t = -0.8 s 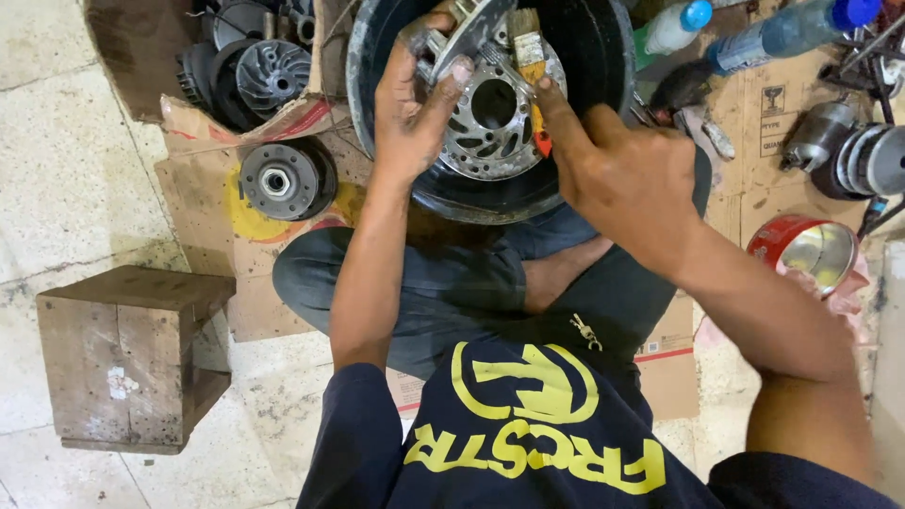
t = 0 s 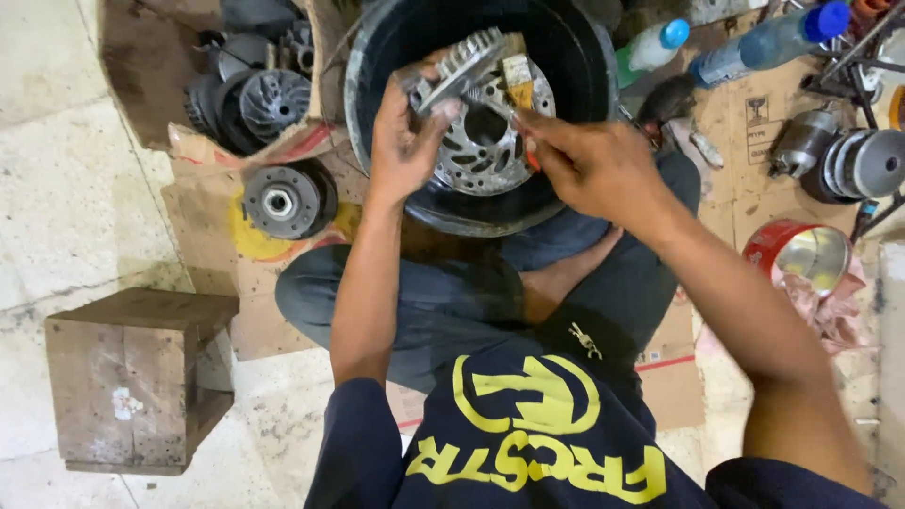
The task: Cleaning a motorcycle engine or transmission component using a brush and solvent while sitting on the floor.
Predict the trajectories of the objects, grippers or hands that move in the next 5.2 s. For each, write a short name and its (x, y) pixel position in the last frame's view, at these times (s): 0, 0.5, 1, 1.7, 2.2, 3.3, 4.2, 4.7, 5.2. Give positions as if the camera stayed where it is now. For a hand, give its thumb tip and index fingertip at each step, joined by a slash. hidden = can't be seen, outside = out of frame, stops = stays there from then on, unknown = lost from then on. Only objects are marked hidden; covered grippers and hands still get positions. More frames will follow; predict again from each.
silver finned pulley face: (458, 71) (456, 67) (449, 74) (462, 62) (457, 65) (437, 87) (448, 79) (426, 79) (419, 88)
small red-handled scrub brush: (503, 110) (490, 110) (485, 114) (492, 103) (485, 97) (470, 127) (478, 118) (527, 111) (514, 126)
left hand: (449, 104)/(439, 76) (445, 96)/(442, 60) (454, 91)/(448, 54) (442, 106)/(439, 78) (446, 95)/(435, 67) (444, 106)/(430, 64) (457, 91)/(448, 56) (412, 84)/(389, 47) (390, 116)/(390, 56)
right hand: (539, 141)/(517, 122) (515, 134)/(496, 112) (512, 140)/(495, 109) (514, 131)/(497, 113) (524, 133)/(496, 96) (492, 143)/(472, 118) (490, 128)/(471, 136) (558, 159)/(532, 149) (545, 168)/(515, 170)

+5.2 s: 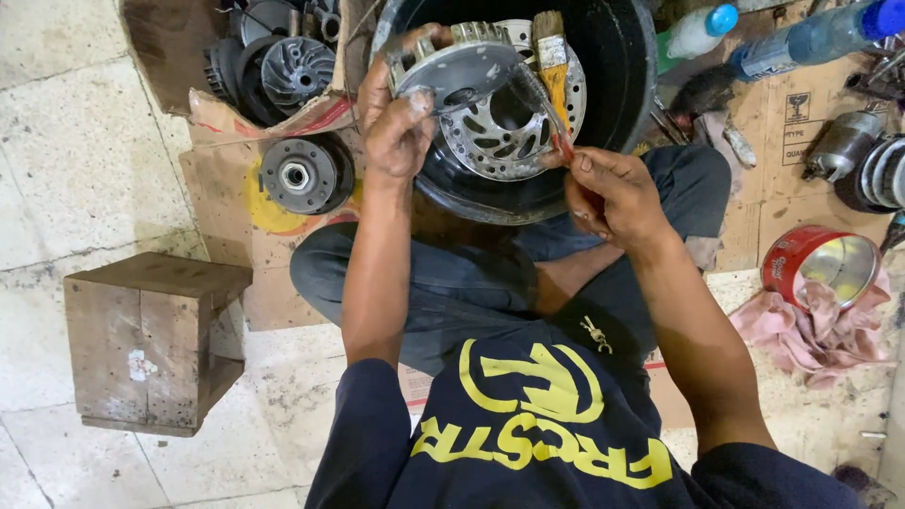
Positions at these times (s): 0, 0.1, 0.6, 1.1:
small red-handled scrub brush: (549, 116) (550, 117) (562, 84) (519, 107)
left hand: (422, 99)/(427, 36) (422, 100)/(426, 37) (421, 90)/(392, 32) (418, 110)/(414, 44)
right hand: (578, 162)/(546, 162) (579, 162)/(543, 163) (575, 133)/(567, 122) (531, 121)/(550, 124)

